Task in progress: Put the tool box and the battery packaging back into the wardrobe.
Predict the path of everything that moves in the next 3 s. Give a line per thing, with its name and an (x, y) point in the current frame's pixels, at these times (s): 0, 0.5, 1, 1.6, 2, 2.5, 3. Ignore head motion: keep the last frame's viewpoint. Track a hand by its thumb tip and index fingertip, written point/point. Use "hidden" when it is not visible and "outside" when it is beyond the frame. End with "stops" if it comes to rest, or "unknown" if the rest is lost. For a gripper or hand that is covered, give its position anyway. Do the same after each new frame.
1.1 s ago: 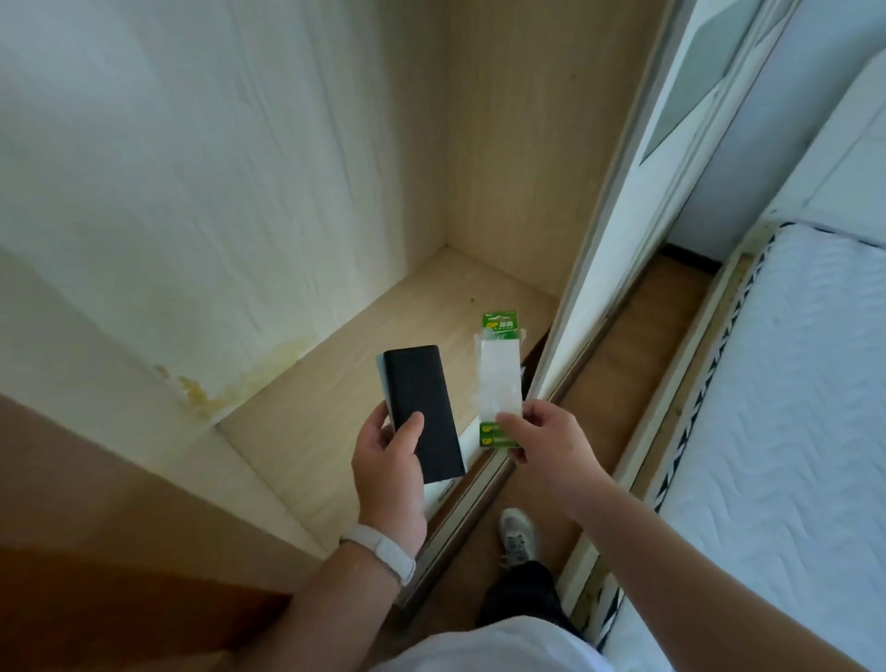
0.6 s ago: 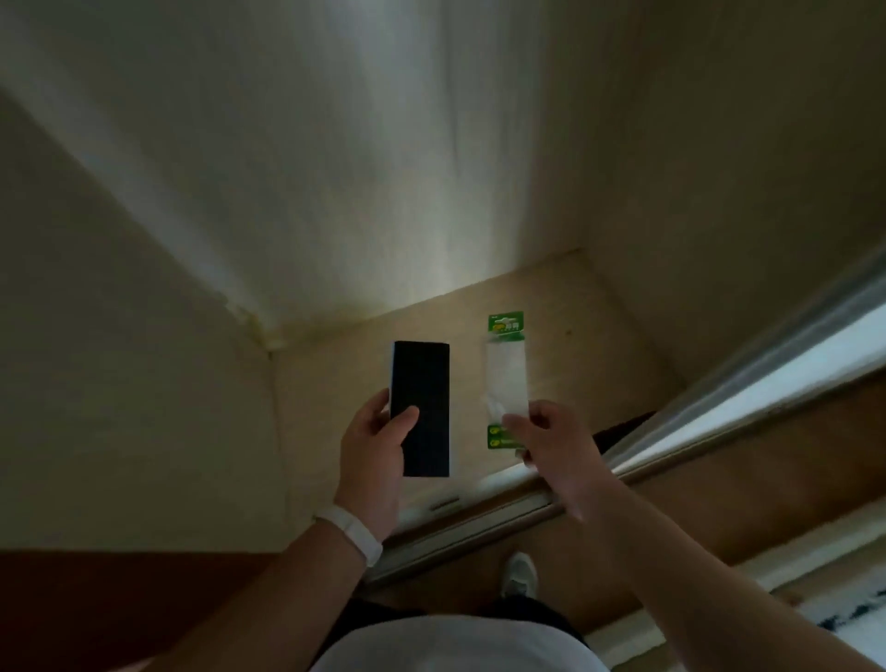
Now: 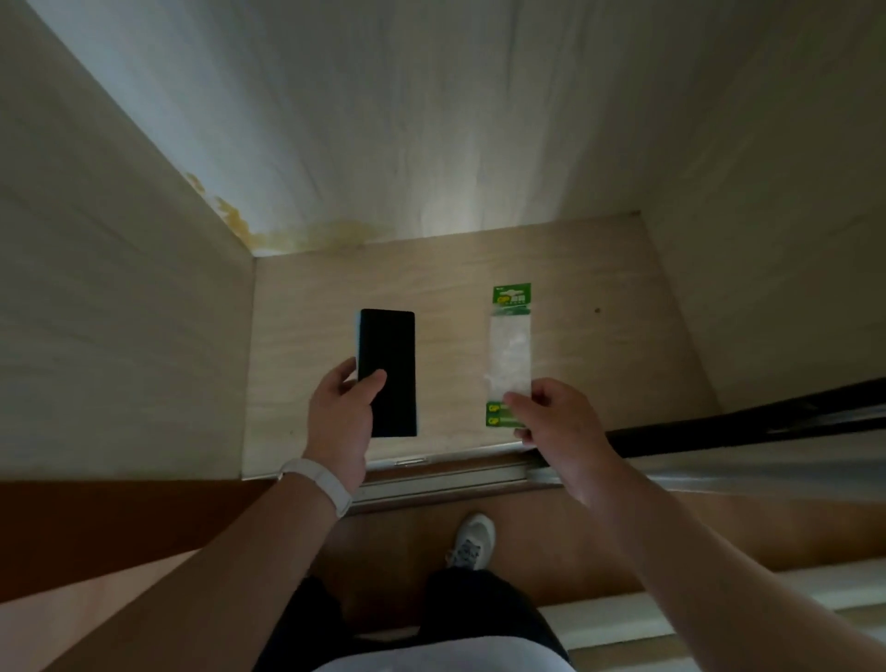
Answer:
black rectangular tool box: (388, 373) (385, 379) (409, 369) (425, 359) (426, 358) (412, 354) (365, 368)
green and clear battery packaging: (509, 355) (478, 360) (476, 356) (478, 348) stops
light blue cardboard box: hidden hidden (390, 355) (409, 357) (421, 358) (436, 359) (426, 359)
left hand: (379, 371)/(362, 355) (377, 381)/(366, 368) (405, 371)/(390, 365) (418, 359)/(409, 354) (435, 359)/(409, 351) (430, 364)/(405, 357) (381, 376)/(352, 373)
right hand: (505, 392)/(511, 411) (470, 388)/(478, 395) (476, 383)/(485, 382) (483, 374)/(489, 376) (485, 373)/(493, 369) (445, 379)/(451, 370) (427, 383)/(440, 363)

